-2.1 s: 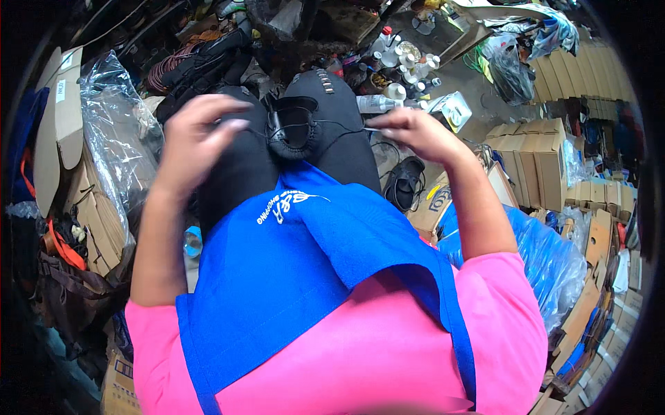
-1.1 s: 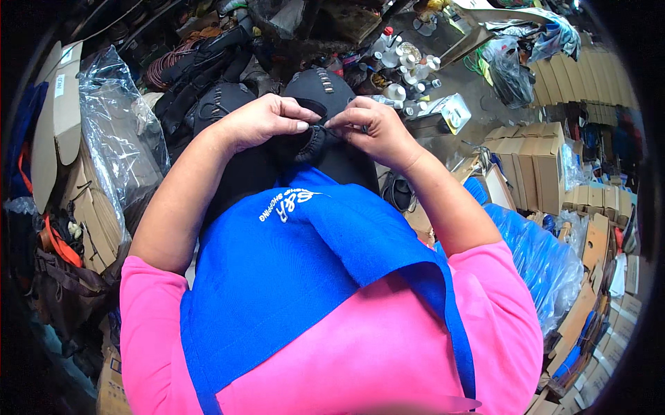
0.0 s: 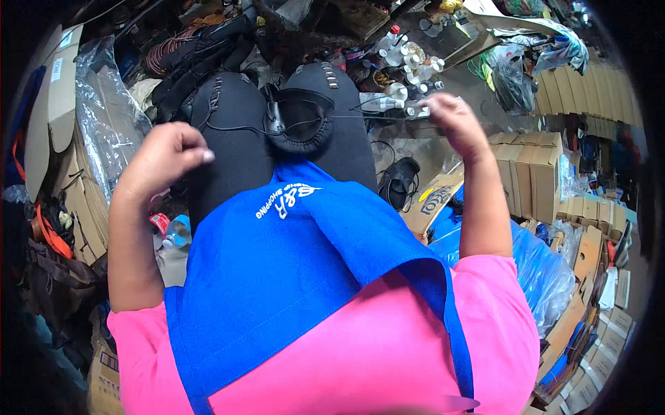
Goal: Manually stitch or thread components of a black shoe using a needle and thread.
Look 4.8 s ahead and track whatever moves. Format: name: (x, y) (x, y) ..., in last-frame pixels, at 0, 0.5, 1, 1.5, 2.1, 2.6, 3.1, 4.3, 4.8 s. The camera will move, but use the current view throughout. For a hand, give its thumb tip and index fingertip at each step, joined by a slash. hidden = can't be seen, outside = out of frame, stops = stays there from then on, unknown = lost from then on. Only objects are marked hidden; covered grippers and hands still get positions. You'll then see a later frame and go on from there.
metal sewing needle: hidden hidden hidden hidden hidden hidden (356, 120) (332, 120) (313, 121)
black thread: (348, 117) (344, 116) (252, 104) (245, 93) (214, 115) (218, 117) (364, 134) (347, 136) (335, 135)
left hand: (205, 156)/(202, 151) (207, 166)/(203, 162) (175, 53)/(168, 87) (279, 160)/(290, 134) (289, 157)/(299, 140) (293, 154)/(306, 135) (288, 115)/(313, 100) (308, 118)/(320, 106) (271, 102)/(299, 94)
right hand: (427, 103)/(419, 106) (385, 136)/(394, 140) (394, 154)/(402, 161) (325, 107)/(324, 93) (346, 103)/(345, 105) (334, 127)/(357, 122) (373, 134)/(374, 129) (349, 122)/(339, 116) (347, 140)/(333, 125)

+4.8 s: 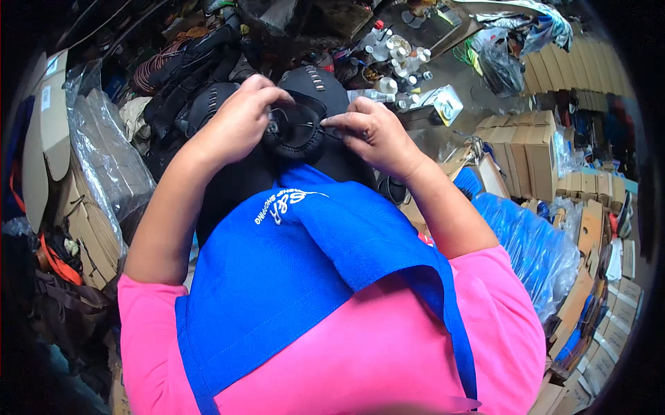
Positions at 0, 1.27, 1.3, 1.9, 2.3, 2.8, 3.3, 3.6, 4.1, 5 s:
metal sewing needle: (291, 102) (306, 125) (306, 125) (320, 124) (317, 129) (335, 122) (334, 121) hidden hidden (355, 117)
metal sewing needle: (309, 124) hidden hidden (303, 128) hidden hidden hidden hidden (174, 102) hidden
black thread: (332, 136) (332, 137) (332, 137) (325, 136) (325, 135) (327, 133) (328, 128) (306, 118) (315, 113) (328, 117)
left hand: (266, 110)/(292, 99) (286, 132)/(298, 121) (287, 131)/(299, 120) (298, 134)/(299, 124) (296, 130)/(300, 120) (292, 127)/(294, 120) (291, 129)/(292, 123) (274, 135)/(279, 129) (181, 102)/(192, 100) (263, 126)/(275, 103)
right hand: (344, 140)/(329, 126) (343, 132)/(322, 124) (343, 133)/(321, 124) (327, 130)/(318, 120) (324, 133)/(326, 124) (347, 139)/(350, 135) (350, 109)/(353, 99) (337, 128)/(332, 122) (410, 47)/(390, 49) (368, 125)/(354, 111)

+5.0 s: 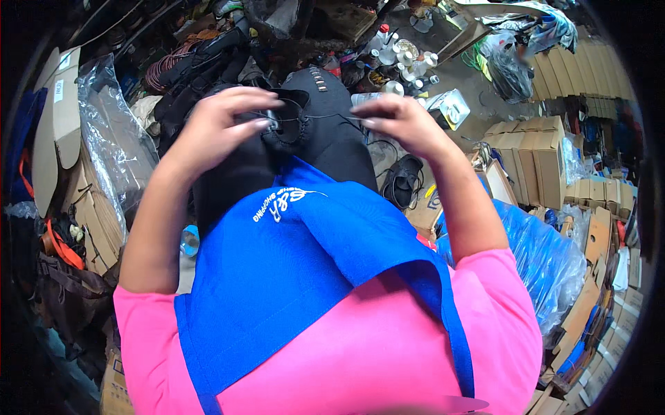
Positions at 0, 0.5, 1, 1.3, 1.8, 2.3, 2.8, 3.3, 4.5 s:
black shoe: (290, 122) (297, 133) (302, 139) (299, 139) (292, 121) (292, 121) (292, 121) (303, 117) (294, 136)
metal sewing needle: (355, 117) (313, 121) (315, 126) hidden hidden hidden hidden hidden hidden
black thread: (327, 116) hidden hidden hidden (344, 109) (256, 116) (320, 123) (314, 126) hidden
left hand: (263, 123)/(275, 102) (304, 120)/(306, 116) (302, 132)/(316, 122) (302, 128)/(318, 115) (249, 156)/(249, 142) (187, 63)/(186, 93) (157, 119)/(154, 91) (283, 147)/(281, 138) (308, 124)/(316, 119)
right hand: (368, 125)/(355, 111) (327, 123)/(321, 115) (345, 133)/(328, 128) (340, 127)/(330, 126) (474, 87)/(460, 86) (396, 155)/(412, 159) (381, 83)/(372, 63) (329, 126)/(338, 126) (356, 141)/(342, 131)

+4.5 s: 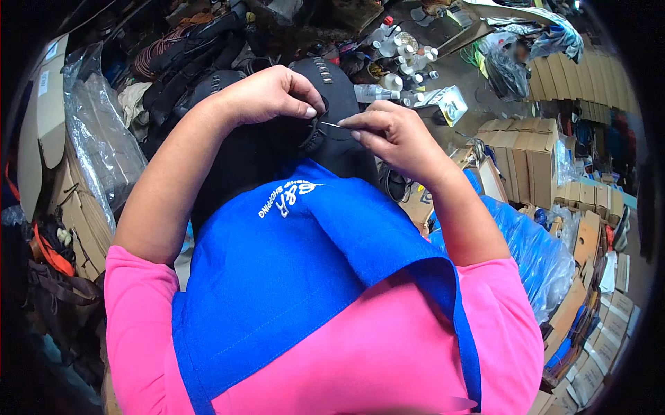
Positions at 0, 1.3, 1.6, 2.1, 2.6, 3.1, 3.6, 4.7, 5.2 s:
black shoe: (296, 131) (303, 134) (304, 127) (302, 121) (304, 120) (307, 121) (306, 123) (302, 113) (291, 118)
metal sewing needle: hidden hidden (306, 97) (310, 122) (311, 122) (330, 122) (322, 121) hidden (385, 113)
metal sewing needle: (331, 124) (331, 120) (314, 124) (323, 123) (314, 124) (305, 125) hidden hidden hidden
black thread: hidden (340, 135) (339, 136) (338, 137) (341, 137) (337, 137) (334, 138) hidden (345, 116)
left hand: (311, 118)/(319, 113) (310, 124)/(325, 115) (274, 101)/(302, 92) (280, 130)/(293, 119) (285, 128)/(298, 119) (292, 136)/(299, 122) (294, 124)/(293, 116) (280, 135)/(284, 128) (158, 154)/(157, 150)
right hand: (361, 138)/(347, 128) (345, 124)/(333, 118) (343, 133)/(334, 119) (351, 134)/(333, 121) (347, 126)/(331, 122) (341, 131)/(328, 117) (328, 124)/(334, 120) (340, 128)/(334, 123) (398, 118)/(401, 118)

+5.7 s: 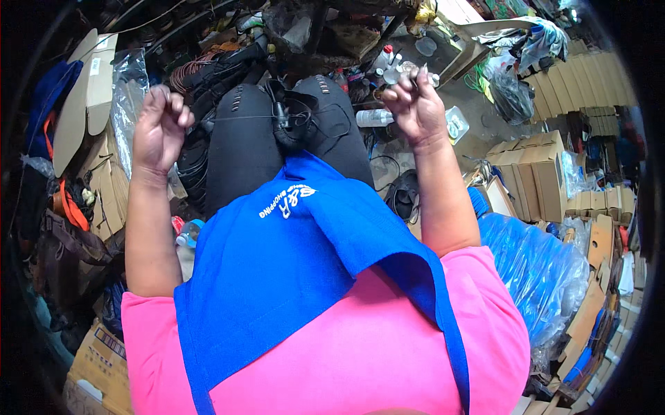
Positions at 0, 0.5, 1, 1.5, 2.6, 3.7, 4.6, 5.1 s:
black shoe: (293, 119) (293, 119) (299, 131) (305, 132) (308, 132) (298, 120) (307, 90) (312, 107)
metal sewing needle: (364, 121) (344, 118) (323, 116) (325, 121) (315, 125) hidden hidden hidden
black thread: (249, 117) (330, 120) hidden hidden hidden (266, 117) (298, 122) (315, 124)
left hand: (156, 94)/(166, 98) (185, 103)/(188, 91) (306, 117)/(308, 112) (313, 118)/(315, 114) (312, 119)/(317, 109) (224, 70)/(232, 95) (255, 66)/(253, 62) (294, 114)/(290, 95)
right hand: (428, 71)/(415, 75) (414, 113)/(408, 103) (335, 115)/(331, 110) (335, 122)/(330, 117) (343, 130)/(334, 121) (390, 139)/(384, 150) (337, 115)/(342, 130) (331, 119)/(340, 130)

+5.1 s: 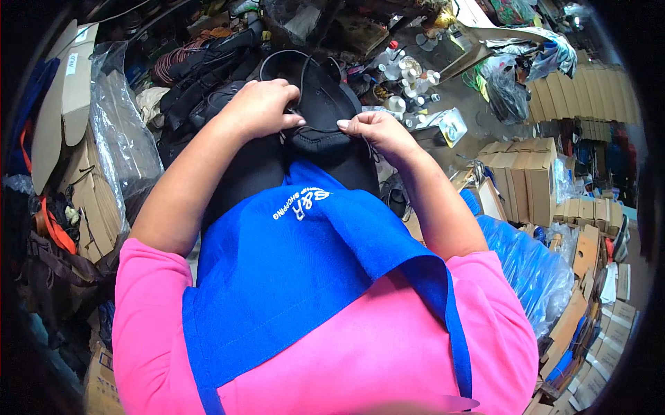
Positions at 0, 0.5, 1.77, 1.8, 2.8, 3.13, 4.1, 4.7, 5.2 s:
black shoe: (319, 112) (315, 114) (316, 117) (318, 116) (312, 129) (312, 132) stops
black thread: (320, 130) (316, 136) (341, 137) (343, 137) (353, 139) (343, 132) (346, 131) (352, 147) (352, 147)
left hand: (297, 117)/(293, 95) (279, 137)/(264, 124) (310, 164)/(307, 142) (309, 163)/(306, 140) (309, 122)/(323, 114) (312, 124)/(324, 114) stops
right hand: (339, 125)/(347, 137) (344, 135)/(351, 146) (352, 146)/(370, 146) (357, 148)/(373, 148) (354, 126)/(348, 120) (354, 125)/(348, 120) (357, 126)/(344, 119) (353, 127)/(346, 123) (357, 133)/(347, 128)

